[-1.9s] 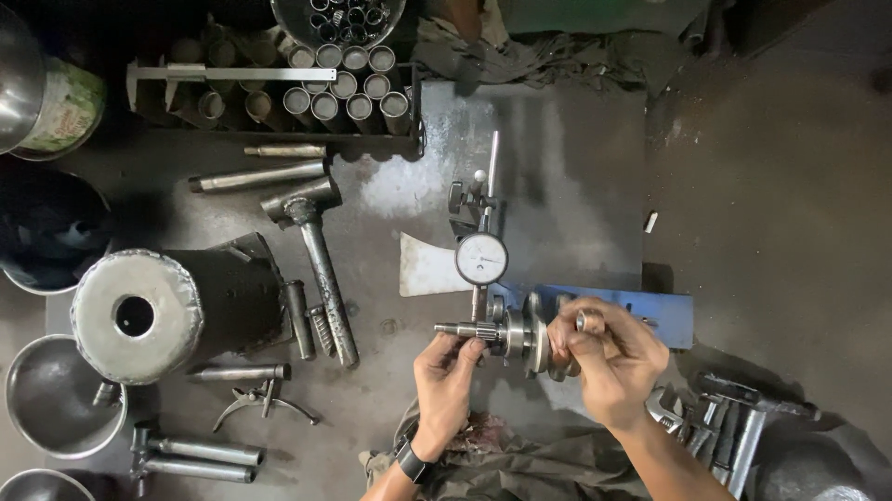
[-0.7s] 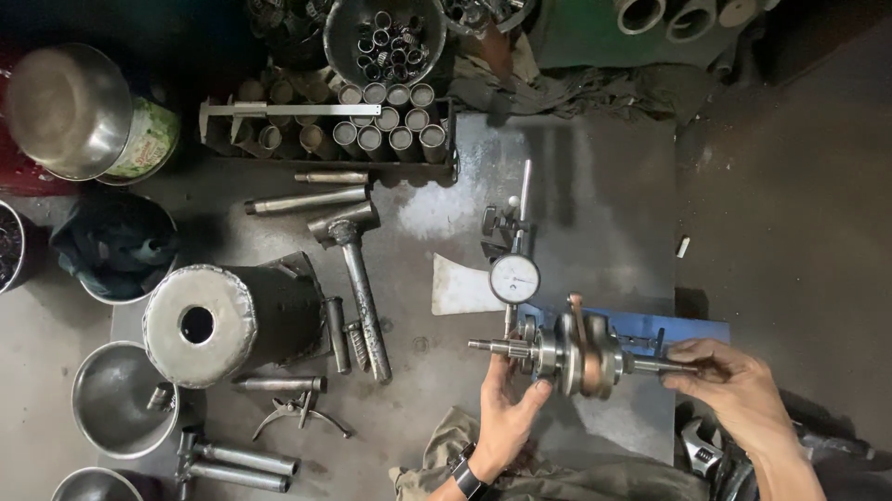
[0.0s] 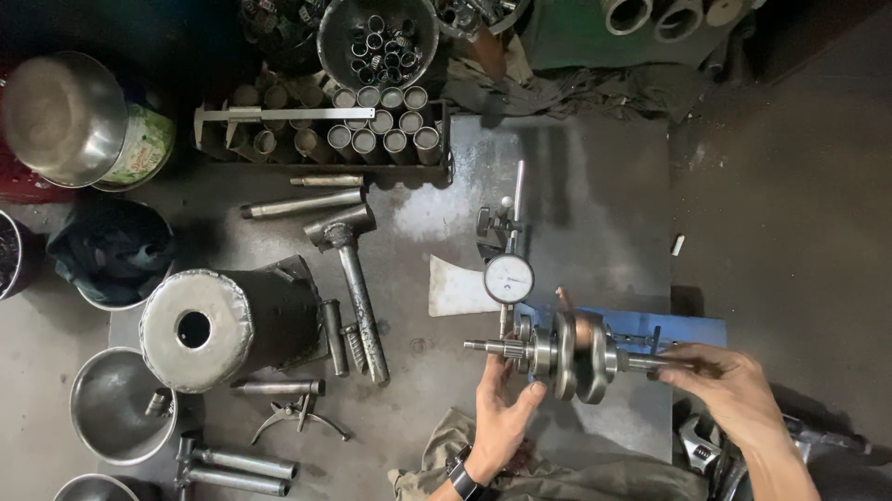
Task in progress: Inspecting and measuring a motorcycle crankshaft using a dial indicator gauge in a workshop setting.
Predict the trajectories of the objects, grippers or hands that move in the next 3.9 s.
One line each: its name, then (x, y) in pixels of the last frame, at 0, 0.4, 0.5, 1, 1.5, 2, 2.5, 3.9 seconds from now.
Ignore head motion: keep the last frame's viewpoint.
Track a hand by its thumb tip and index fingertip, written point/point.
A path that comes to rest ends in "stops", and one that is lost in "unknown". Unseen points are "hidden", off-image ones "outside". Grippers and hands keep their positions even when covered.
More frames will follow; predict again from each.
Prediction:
steel motorcycle crankshaft: (578, 356) (581, 355) (581, 353) (570, 340) (578, 342) (541, 407) (535, 362) (286, 337)
left hand: (544, 385)/(517, 334) (547, 387)/(516, 333) (547, 389)/(518, 335) (538, 380)/(515, 339) (530, 357)/(529, 341) outside/(485, 412) (411, 438)/(441, 392) (420, 462)/(421, 445)
right hand: (668, 375)/(667, 359) (673, 372)/(663, 346) (686, 354)/(668, 356) (664, 357)/(659, 357) (668, 363)/(664, 347) (686, 427)/(682, 414) unknown

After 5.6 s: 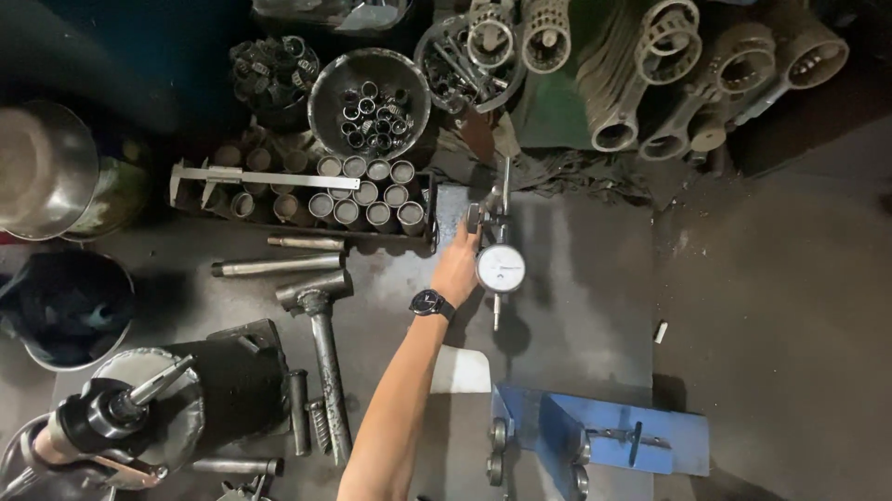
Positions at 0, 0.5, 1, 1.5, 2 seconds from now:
flared white plastic sheet: (460, 372) (460, 372) (450, 387) (450, 500) (527, 469)
left hand: (477, 254)/(479, 221) (474, 252)/(467, 245) (446, 413)/(453, 361) (460, 498)/(421, 427) outside/(481, 451)

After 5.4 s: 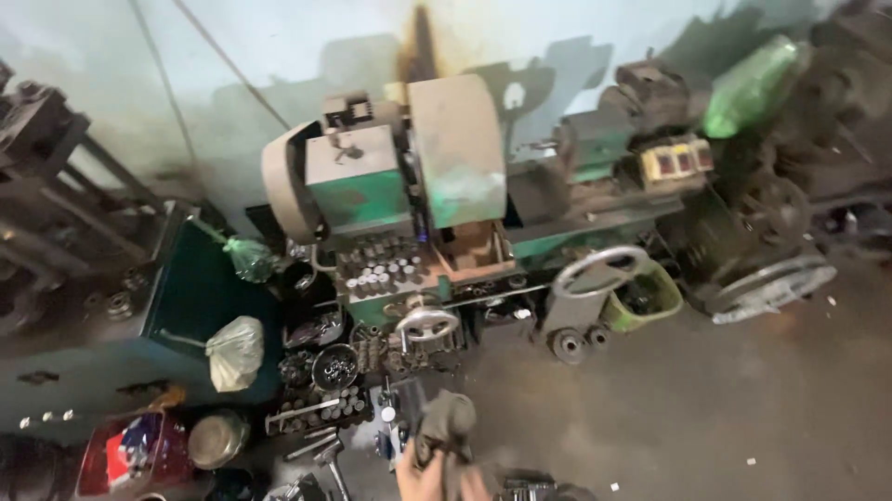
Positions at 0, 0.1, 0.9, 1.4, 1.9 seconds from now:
olive-grey rag: (446, 429) (421, 424) (401, 275) (397, 271) hidden
left hand: (444, 448)/(435, 428) (421, 434)/(414, 418) (394, 293)/(385, 268) (431, 335)/(425, 307) outside

